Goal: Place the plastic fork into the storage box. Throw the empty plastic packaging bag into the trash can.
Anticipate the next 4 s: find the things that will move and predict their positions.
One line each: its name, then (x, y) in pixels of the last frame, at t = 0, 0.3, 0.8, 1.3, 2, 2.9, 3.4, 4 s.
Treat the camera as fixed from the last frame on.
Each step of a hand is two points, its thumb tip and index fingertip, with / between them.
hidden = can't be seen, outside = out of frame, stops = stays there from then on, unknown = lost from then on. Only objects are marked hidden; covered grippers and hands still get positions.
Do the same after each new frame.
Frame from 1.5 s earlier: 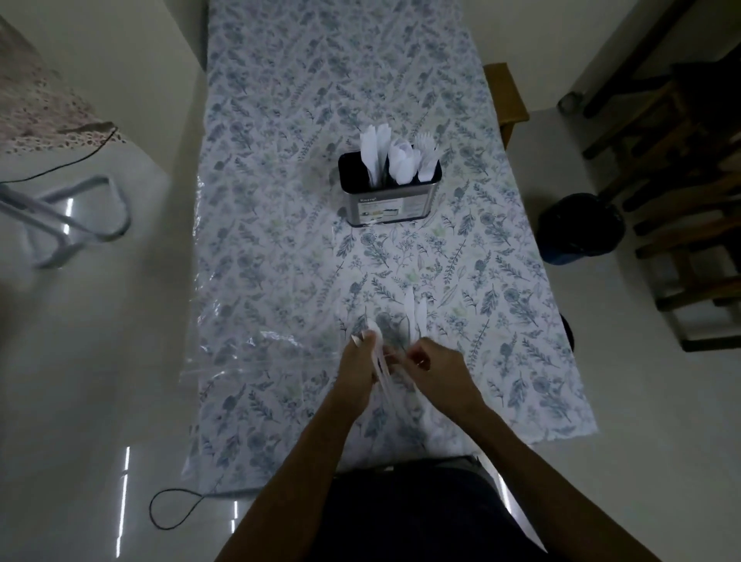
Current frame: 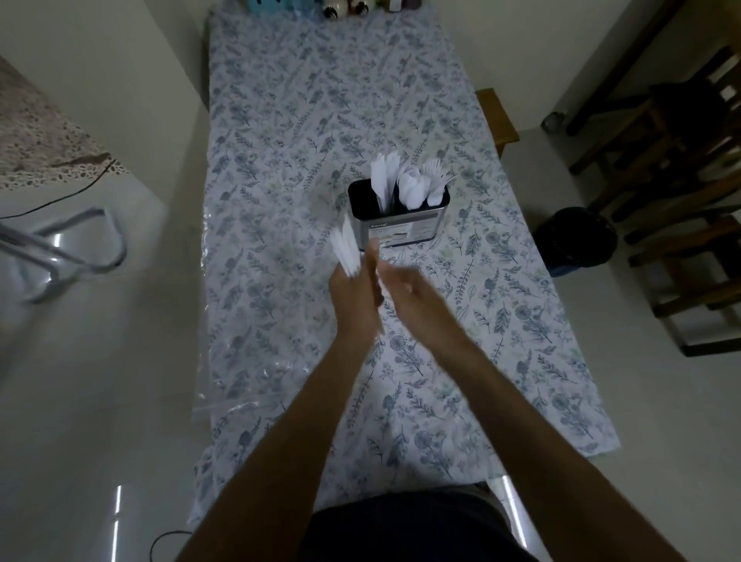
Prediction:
bunch of white plastic cutlery: (348, 255) (381, 109) (385, 161) (384, 178) stops
clear plastic packaging bag: (266, 350) (266, 350) (266, 350) (266, 350) (301, 360) (247, 163) (458, 381) (696, 341)
left hand: (377, 247)/(379, 269) (402, 142)/(388, 130) (382, 186)/(372, 175) (391, 197)/(340, 130) (328, 396)/(304, 373) (86, 231)/outside (367, 322)/(365, 303) (569, 301)/(563, 291)
right hand: (383, 259)/(370, 275) (361, 111)/(396, 125) (373, 137)/(402, 140) (366, 128)/(409, 64) (367, 335)/(381, 320) (427, 184)/(462, 12) (541, 354)/(531, 319) outside

